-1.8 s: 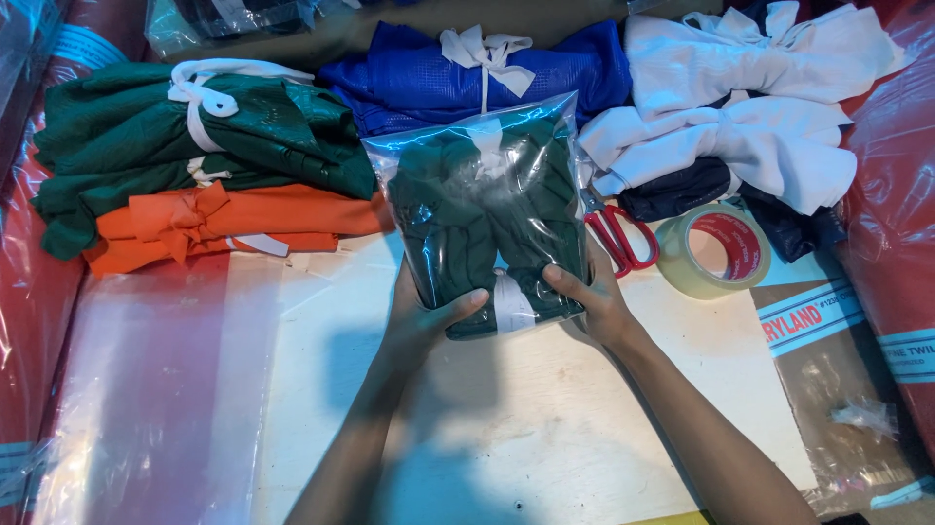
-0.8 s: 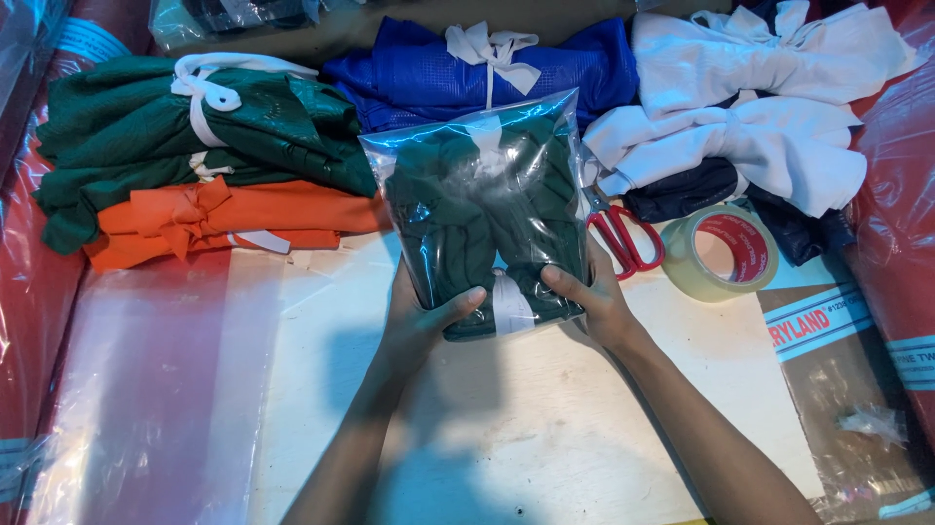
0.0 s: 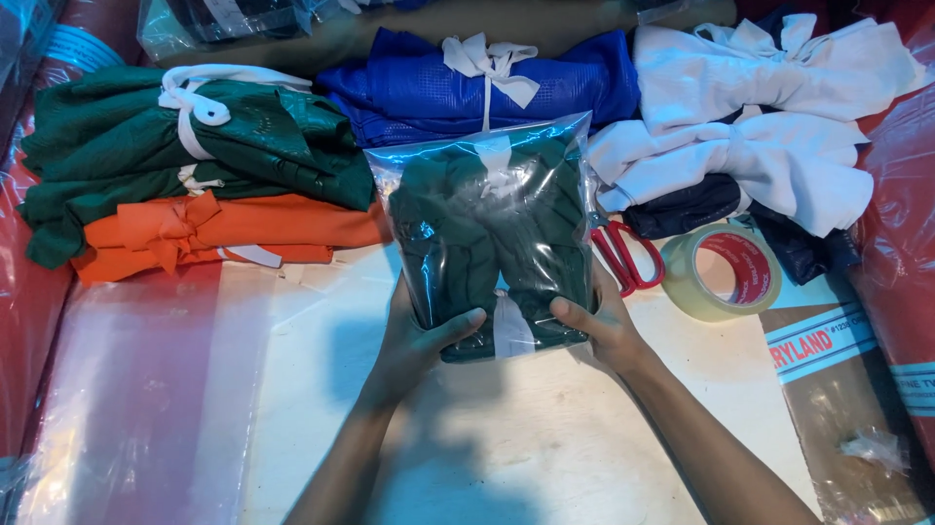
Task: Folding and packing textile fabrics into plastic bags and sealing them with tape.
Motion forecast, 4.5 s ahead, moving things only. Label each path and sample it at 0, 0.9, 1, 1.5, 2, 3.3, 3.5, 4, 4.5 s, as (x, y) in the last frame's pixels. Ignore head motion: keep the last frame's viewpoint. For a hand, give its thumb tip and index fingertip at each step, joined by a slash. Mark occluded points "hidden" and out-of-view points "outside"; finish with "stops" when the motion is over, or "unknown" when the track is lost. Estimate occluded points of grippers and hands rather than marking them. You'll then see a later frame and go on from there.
clear plastic bag of dark green fabric: (491, 242) (505, 240) (497, 242) (500, 242) (497, 240) (512, 238) (510, 238) (485, 279) (495, 319)
left hand: (496, 314)/(457, 243) (495, 333)/(472, 263) (496, 332)/(475, 273) (487, 320)/(468, 281) (493, 336)/(468, 264) (499, 358)/(463, 260) (501, 358)/(478, 274) (473, 307)/(450, 270) (451, 293)/(440, 265)
right hand: (549, 304)/(541, 250) (543, 304)/(550, 240) (562, 316)/(560, 235) (541, 329)/(562, 227) (563, 312)/(550, 243) (530, 332)/(536, 263) (532, 329)/(538, 261) (587, 305)/(531, 248) (535, 311)/(528, 290)

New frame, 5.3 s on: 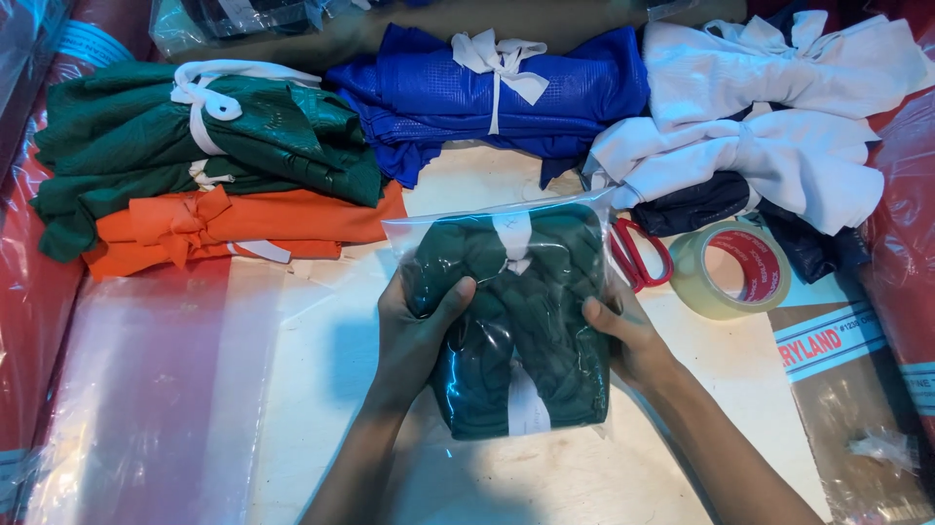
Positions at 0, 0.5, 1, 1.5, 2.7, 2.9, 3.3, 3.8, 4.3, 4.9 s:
clear plastic bag of dark green fabric: (513, 318) (533, 257) (509, 238) (524, 224) (528, 218) (517, 215) (526, 274) (544, 265) (538, 248) (527, 245)
left hand: (477, 274)/(460, 263) (518, 347)/(484, 239) (499, 314)/(466, 244) (519, 337)/(495, 267) (520, 336)/(482, 247) (491, 299)/(472, 242) (412, 262)/(451, 254) (436, 270)/(456, 235) (464, 297)/(413, 223) (442, 285)/(428, 259)
right hand: (572, 297)/(553, 258) (561, 295)/(574, 245) (541, 330)/(549, 259) (549, 305)/(561, 247) (549, 301)/(558, 235) (652, 257)/(579, 238) (588, 315)/(587, 218) (593, 292)/(671, 252) (573, 300)/(652, 243) (575, 302)/(602, 267)

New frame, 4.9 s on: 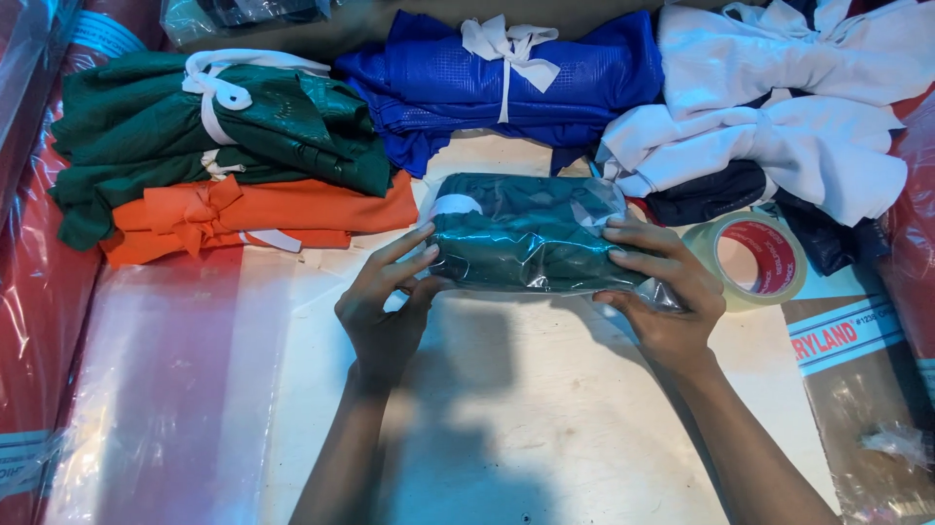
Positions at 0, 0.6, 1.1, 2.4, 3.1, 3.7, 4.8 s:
clear plastic bag of dark green fabric: (535, 236) (533, 239) (526, 236) (510, 239) (513, 257) (519, 239) (492, 215)
left hand: (450, 277)/(436, 250) (447, 300)/(430, 270) (423, 274)/(416, 273) (399, 251)/(387, 259) (365, 272)/(369, 237) (436, 284)/(367, 190) (438, 266)/(404, 227)
right hand: (583, 294)/(611, 259) (613, 278)/(620, 252) (634, 288)/(620, 261) (570, 323)/(575, 317) (633, 276)/(621, 256) (600, 280)/(708, 211) (601, 298)/(701, 226)

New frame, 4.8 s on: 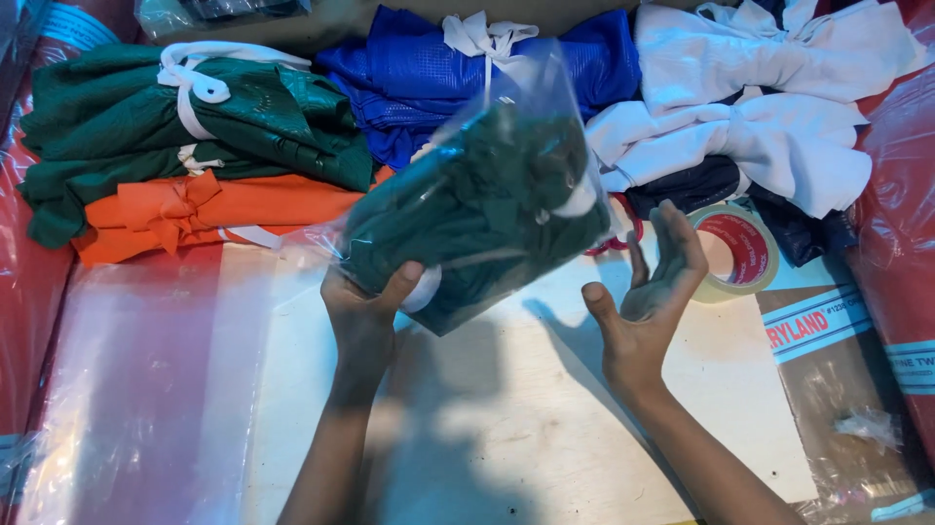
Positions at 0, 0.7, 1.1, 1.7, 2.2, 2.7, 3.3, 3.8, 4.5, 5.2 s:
clear plastic bag of dark green fabric: (475, 209) (542, 189) (503, 216) stops
left hand: (421, 258)/(387, 221) (345, 267)/(456, 229) (490, 296)/(460, 229) (495, 314)/(470, 253) (501, 329)/(476, 255) (487, 292)/(473, 246) (481, 295)/(470, 248) (476, 306)/(467, 252) (483, 292)/(469, 241) (442, 264)/(458, 230)
right hand: (582, 288)/(678, 217) (572, 274)/(590, 216) (562, 285)/(562, 221) (552, 305)/(559, 212) (540, 299)/(550, 221) (539, 292)/(539, 248) (559, 290)/(548, 256) (579, 282)/(548, 261) (568, 283)/(546, 247) (561, 283)/(553, 228)

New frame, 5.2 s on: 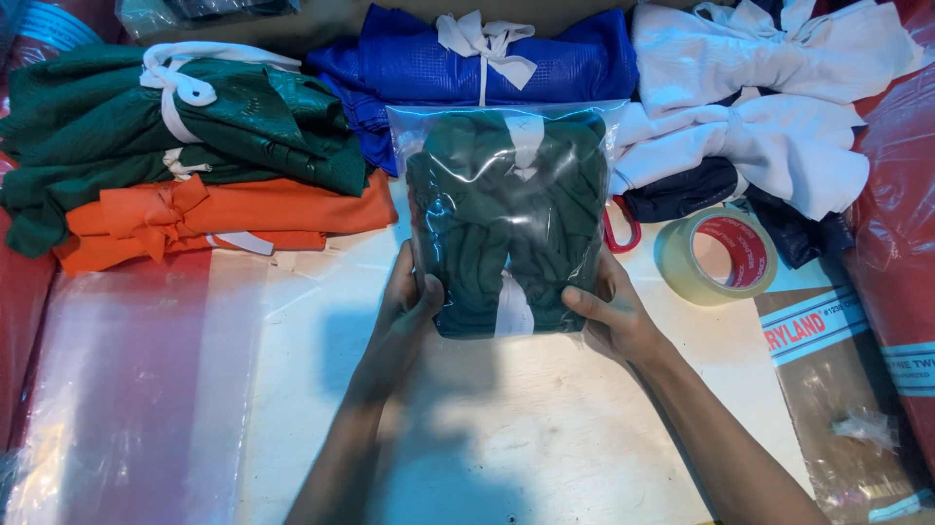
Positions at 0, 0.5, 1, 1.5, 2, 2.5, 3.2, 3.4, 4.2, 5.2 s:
clear plastic bag of dark green fabric: (507, 222) (500, 221) (490, 223) (471, 207) (485, 216) (490, 215) (535, 201) (541, 197) (523, 218) (594, 246)
left hand: (441, 271)/(456, 234) (477, 292)/(453, 232) (458, 271)/(446, 225) (451, 274)/(426, 219) (469, 289)/(442, 229) (473, 296)/(448, 232) (471, 306)/(457, 308) (462, 300)/(454, 316) (452, 271)/(458, 311) (526, 303)/(541, 312)
right hand: (561, 288)/(553, 231) (549, 300)/(571, 202) (560, 338)/(557, 214) (576, 301)/(554, 262) (544, 307)/(546, 297) (554, 302)/(556, 285) (562, 289)/(557, 253) (557, 287)/(558, 249) (549, 296)/(550, 260) (613, 267)/(568, 245)

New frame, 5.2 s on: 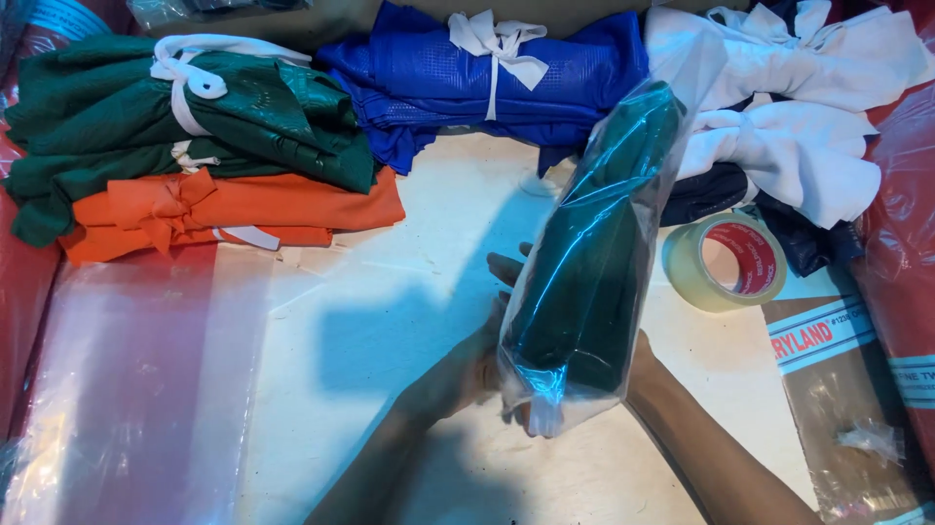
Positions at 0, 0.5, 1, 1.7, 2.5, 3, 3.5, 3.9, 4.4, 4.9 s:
clear plastic bag of dark green fabric: (599, 245) (489, 285) (503, 286) (508, 297) (509, 283) (510, 283) (509, 284) (513, 294) (503, 314) (517, 352)
left hand: (529, 301)/(543, 311) (356, 256)/(433, 247) (479, 288)/(472, 271) (498, 295)/(484, 272) (405, 264)/(442, 273) (413, 262)/(425, 296) (414, 251)/(429, 277) (414, 254)/(431, 280) (409, 236)/(438, 246) (416, 248)/(459, 286)
right hand: (620, 266)/(575, 242) (555, 294)/(560, 225) (546, 292)/(569, 221) (536, 296)/(570, 241) (561, 272)/(567, 231) (564, 272)/(566, 227) (609, 245)/(575, 225) (601, 249)/(579, 286) (598, 244)/(572, 281) (592, 223)/(572, 257)

